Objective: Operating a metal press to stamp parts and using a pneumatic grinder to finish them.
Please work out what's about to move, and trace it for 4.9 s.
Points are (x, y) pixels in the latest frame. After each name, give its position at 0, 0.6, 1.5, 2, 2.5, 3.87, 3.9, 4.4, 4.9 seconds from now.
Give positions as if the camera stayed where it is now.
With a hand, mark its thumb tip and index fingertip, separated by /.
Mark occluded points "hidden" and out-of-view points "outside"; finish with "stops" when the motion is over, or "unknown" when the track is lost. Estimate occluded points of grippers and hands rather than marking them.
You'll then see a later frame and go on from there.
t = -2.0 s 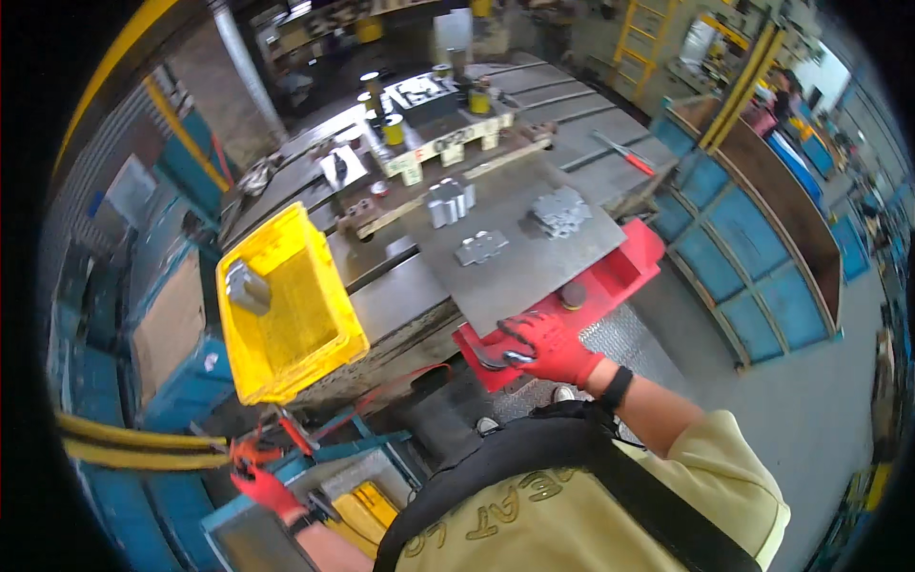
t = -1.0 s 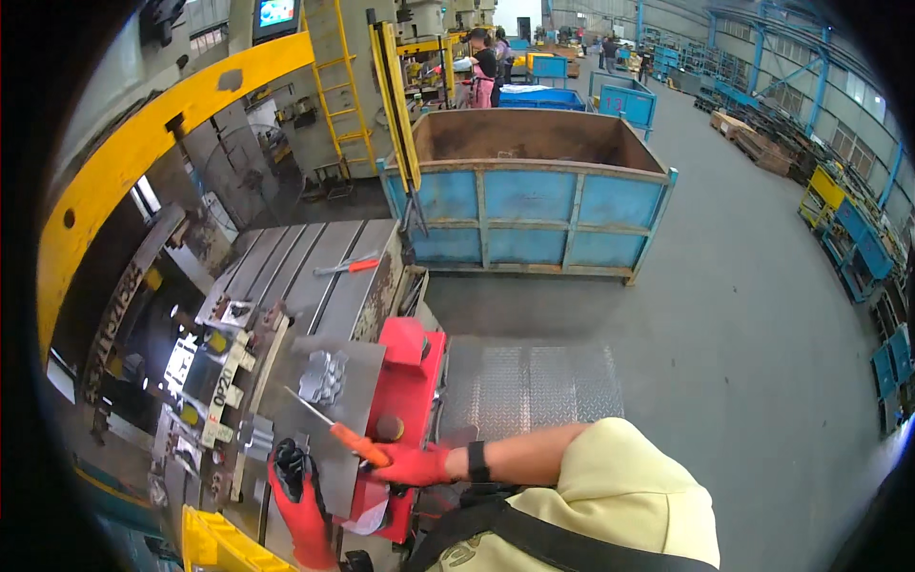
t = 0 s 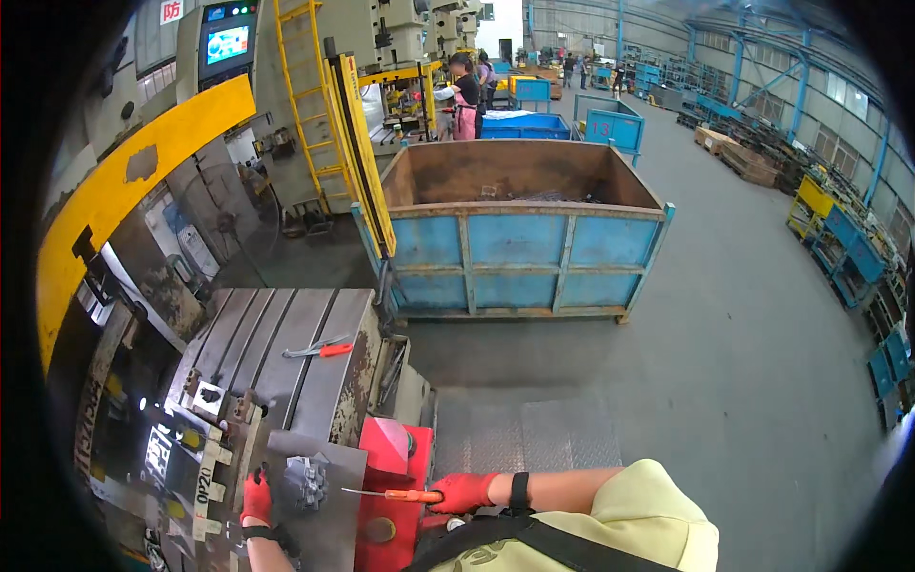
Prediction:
orange air blow gun: (410, 496) (411, 490) (398, 474) (388, 470) (377, 474) (382, 471) (382, 471) (382, 480) (383, 479)
left hand: (273, 474)/(271, 473) (302, 480)/(295, 475) (313, 455)/(318, 456) (309, 456)/(314, 455) (302, 453)/(314, 458) (309, 452)/(323, 457) (308, 453)/(323, 458) (308, 454)/(322, 458) (313, 458)/(320, 458)
right hand: (443, 513)/(448, 508) (441, 505)/(445, 496) (419, 484)/(431, 481) (414, 485)/(420, 480) (410, 492)/(419, 483) (406, 483)/(418, 477) (406, 483)/(417, 478) (407, 492)/(425, 488) (408, 492)/(424, 487)

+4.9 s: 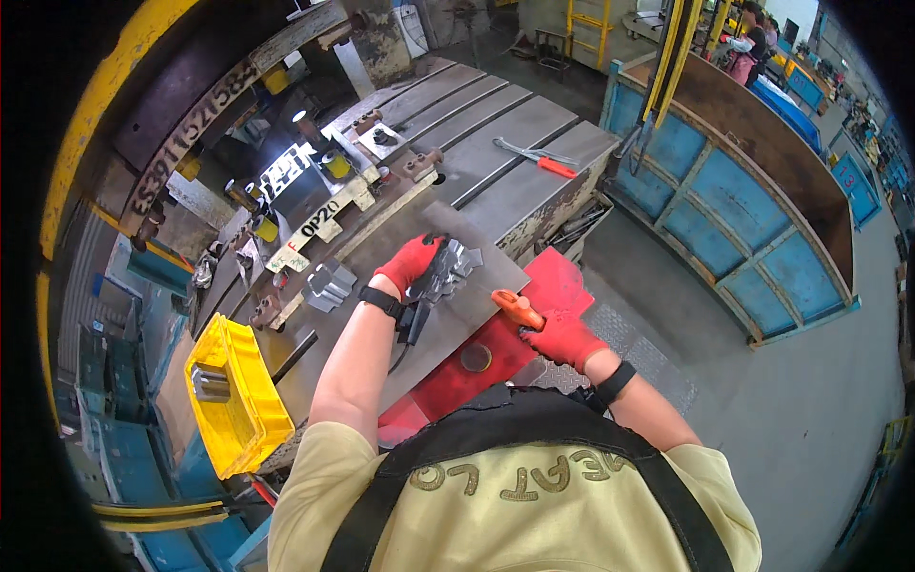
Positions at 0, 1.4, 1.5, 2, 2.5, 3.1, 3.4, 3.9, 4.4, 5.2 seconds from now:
orange air blow gun: (518, 309) (520, 303) (523, 304) (515, 305) (515, 305) (508, 305) (510, 306) (507, 303) (503, 302) (493, 294)
pile of flat metal blanks: (449, 269) (447, 264) (447, 263) (444, 262) (442, 263) (436, 264) stops
left hand: (453, 244)/(457, 248) (452, 277)/(457, 241) (454, 276)/(460, 244) (448, 260)/(453, 240) (446, 272)/(451, 235) (439, 278)/(446, 234) (439, 273)/(444, 229) (442, 279)/(446, 232) (436, 279)/(444, 231) (432, 273)/(438, 229)
right hand: (533, 337)/(547, 342) (533, 333)/(545, 341) (534, 334)/(545, 342) (528, 335)/(537, 338) (528, 334)/(541, 342) (522, 341)/(530, 340) (523, 339)/(532, 333) (521, 340)/(529, 337) (519, 341)/(529, 333) (513, 334)/(523, 330)

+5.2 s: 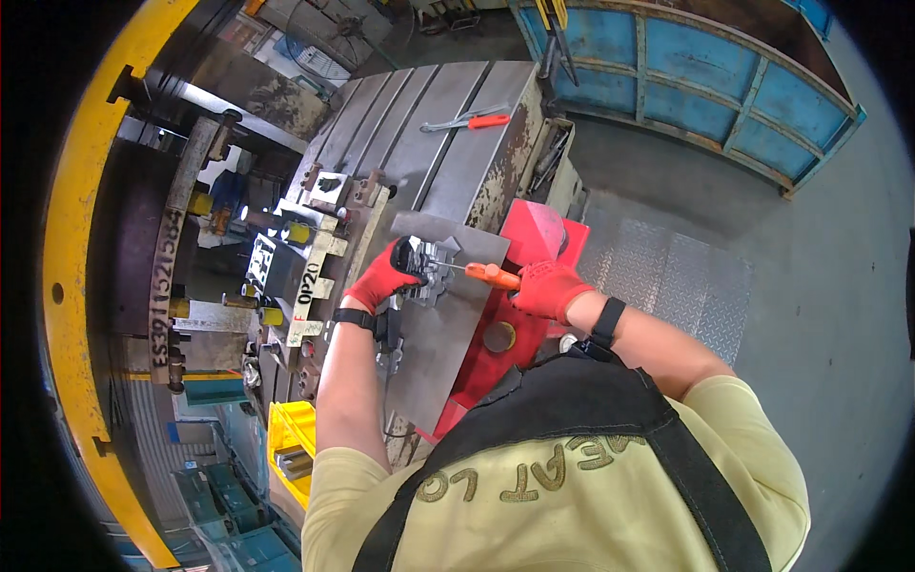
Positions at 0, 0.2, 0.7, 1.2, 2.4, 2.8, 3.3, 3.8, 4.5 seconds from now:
orange air blow gun: (492, 276) (491, 275) (496, 275) (500, 273) (507, 284) (510, 287) (510, 284) stops
right hand: (528, 304)/(537, 294) (528, 301)/(538, 290) (534, 299)/(540, 289) (537, 302)/(542, 294) (542, 310)/(546, 298) stops

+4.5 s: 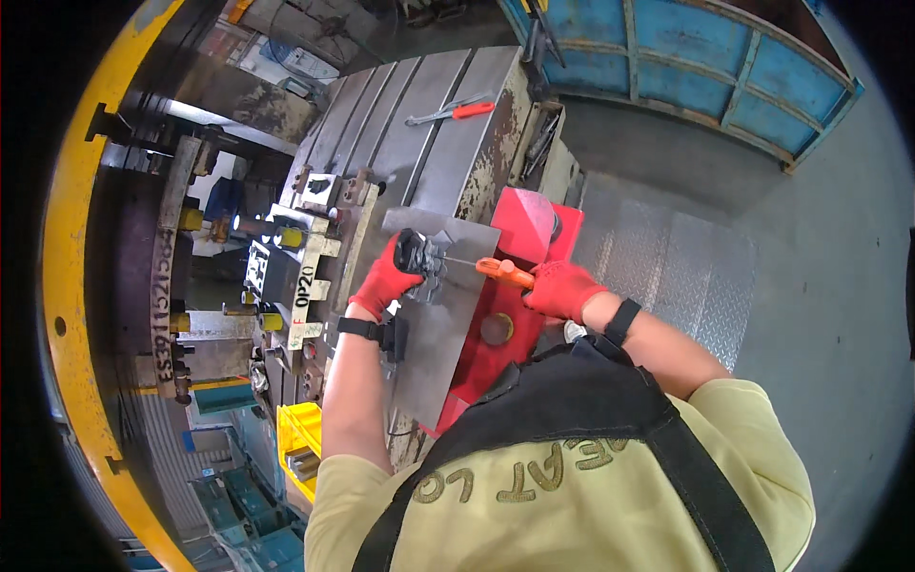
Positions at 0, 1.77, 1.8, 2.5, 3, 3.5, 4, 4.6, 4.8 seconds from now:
orange air blow gun: (505, 272) (496, 288) (497, 285) (512, 273) (530, 264) (442, 487) outside (374, 545) (374, 556)
pile of flat metal blanks: (425, 265) (424, 273) (425, 271) (428, 265) (415, 306) stops
left hand: (434, 282)/(418, 234) (413, 257)/(421, 249) (413, 257)/(421, 249) (431, 254)/(433, 243) (423, 258)/(405, 247) (485, 430)/(454, 427) (418, 538)/(412, 548) (399, 519)/(395, 525) (415, 540)/(413, 545)
right hand: (544, 300)/(547, 291) (541, 309)/(540, 299) (541, 309)/(540, 299) (551, 297)/(555, 287) (554, 282)/(557, 273) (514, 442)/(473, 417) (534, 362)/(526, 361) (535, 358)/(536, 349) (511, 355)/(509, 336)

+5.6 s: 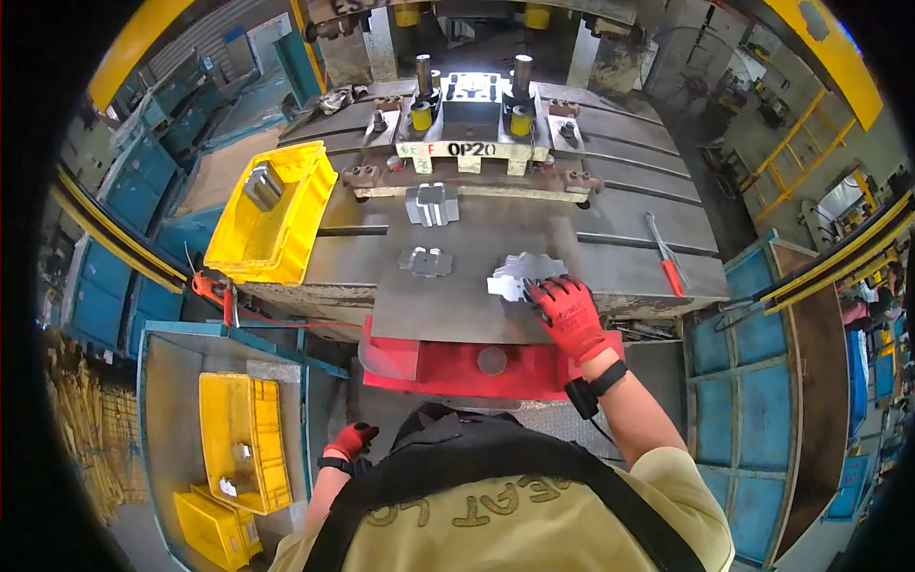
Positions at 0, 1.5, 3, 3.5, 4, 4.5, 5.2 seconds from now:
notched sheet metal blank: (508, 287) (501, 112) (479, 95) (479, 95) (479, 95) (479, 95) (488, 107)
left hand: (388, 430)/(385, 432) (409, 424)/(408, 417) (413, 370)/(409, 358) (413, 358)/(414, 353) (412, 352)/(416, 345) (350, 320)/(351, 324) (493, 103)/(475, 100)
right hand: (553, 317)/(546, 290) (530, 123)/(525, 111) (621, 380)/(614, 377) (618, 370)/(618, 363) (625, 362)/(619, 359) (657, 354)/(677, 343) (553, 351)/(554, 314)

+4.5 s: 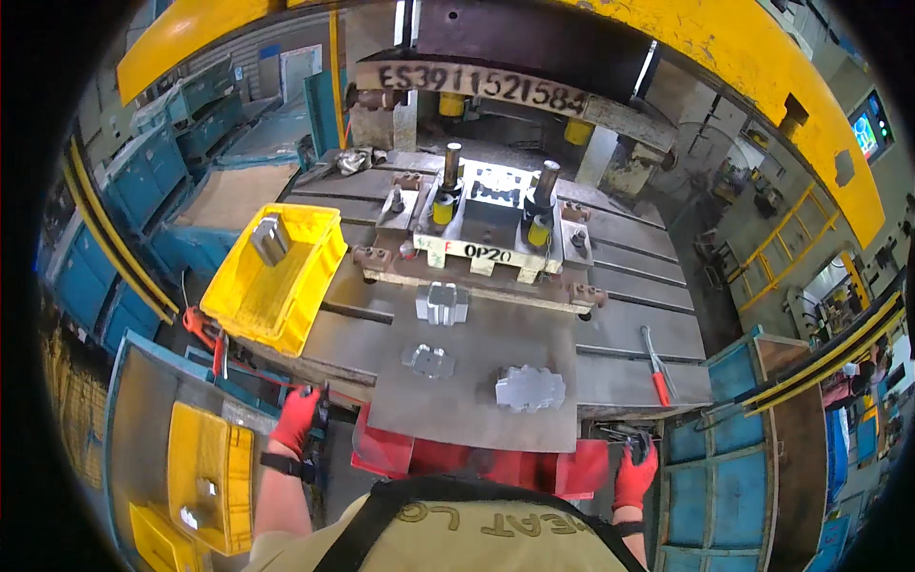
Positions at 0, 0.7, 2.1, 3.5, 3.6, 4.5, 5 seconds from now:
notched sheet metal blank: (495, 187) (501, 197) (436, 355) (429, 357) stops
notched sheet metal blank: hidden (510, 405) (516, 379) (496, 187) stops
left hand: (336, 386)/(336, 388) (506, 193)/(488, 187) (439, 376)/(441, 334) (364, 456)/(363, 466) (364, 458)/(367, 471) (381, 431)/(380, 416) (391, 429)/(388, 415)
right hand: (633, 450)/(654, 440) (534, 445)/(538, 410) (555, 403)/(548, 369) (541, 250)/(551, 215) (578, 309)/(588, 282) (579, 463)/(586, 455) (595, 452)/(594, 447)

